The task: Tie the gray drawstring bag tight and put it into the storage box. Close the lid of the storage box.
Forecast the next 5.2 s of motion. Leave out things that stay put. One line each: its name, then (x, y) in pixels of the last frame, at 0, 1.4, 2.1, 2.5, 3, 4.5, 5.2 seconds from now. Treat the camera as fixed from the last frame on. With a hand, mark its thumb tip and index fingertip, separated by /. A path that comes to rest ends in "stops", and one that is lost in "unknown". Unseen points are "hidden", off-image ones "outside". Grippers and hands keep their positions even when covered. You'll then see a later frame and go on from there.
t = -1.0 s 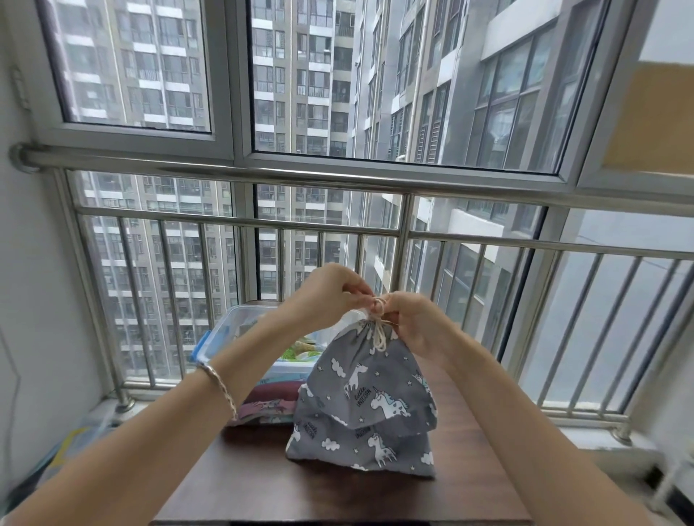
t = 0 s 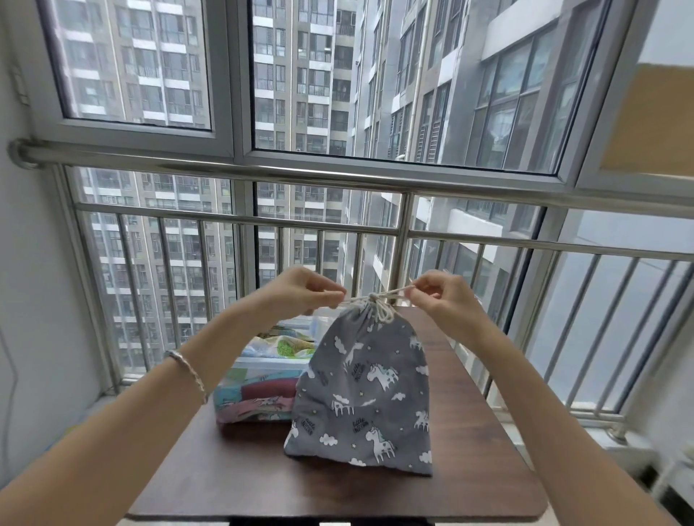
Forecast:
gray unicorn-print drawstring bag: (363, 393) (304, 321) (291, 344) (291, 353) (294, 355) (312, 369) (312, 369)
clear box lid with blue handle: hidden hidden hidden hidden hidden (292, 320) (314, 257)
left hand: (346, 301)/(349, 300) (256, 295)/(251, 303) (247, 351)/(279, 329) (248, 362)/(282, 330) (250, 343)/(282, 341) (253, 318)/(233, 318) (233, 222)/(258, 242)
right hand: (404, 293)/(404, 298) (378, 295)/(390, 278) (337, 365)/(317, 348) (330, 366)/(319, 354) (339, 362)/(310, 352) (330, 322)/(349, 317) (387, 246)/(367, 261)

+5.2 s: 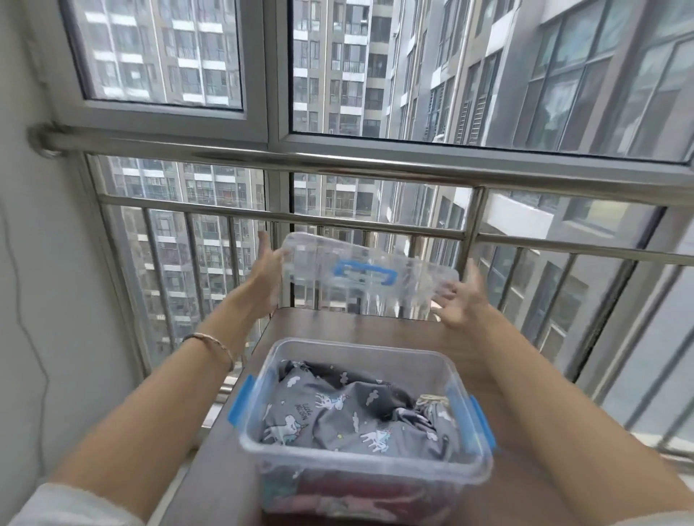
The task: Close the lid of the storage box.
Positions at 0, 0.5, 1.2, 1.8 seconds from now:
clear box lid with blue handle: (367, 273) (366, 382) (370, 400) (405, 399)
clear plastic storage box with blue latches: (360, 450) (360, 450) (361, 456) (393, 455)
left hand: (266, 230)/(296, 251) (279, 366)/(280, 342) (276, 402)/(246, 346) (306, 404)/(287, 352)
right hand: (463, 261)/(432, 277) (467, 393)/(460, 365) (472, 432)/(521, 408) (516, 437)/(525, 396)

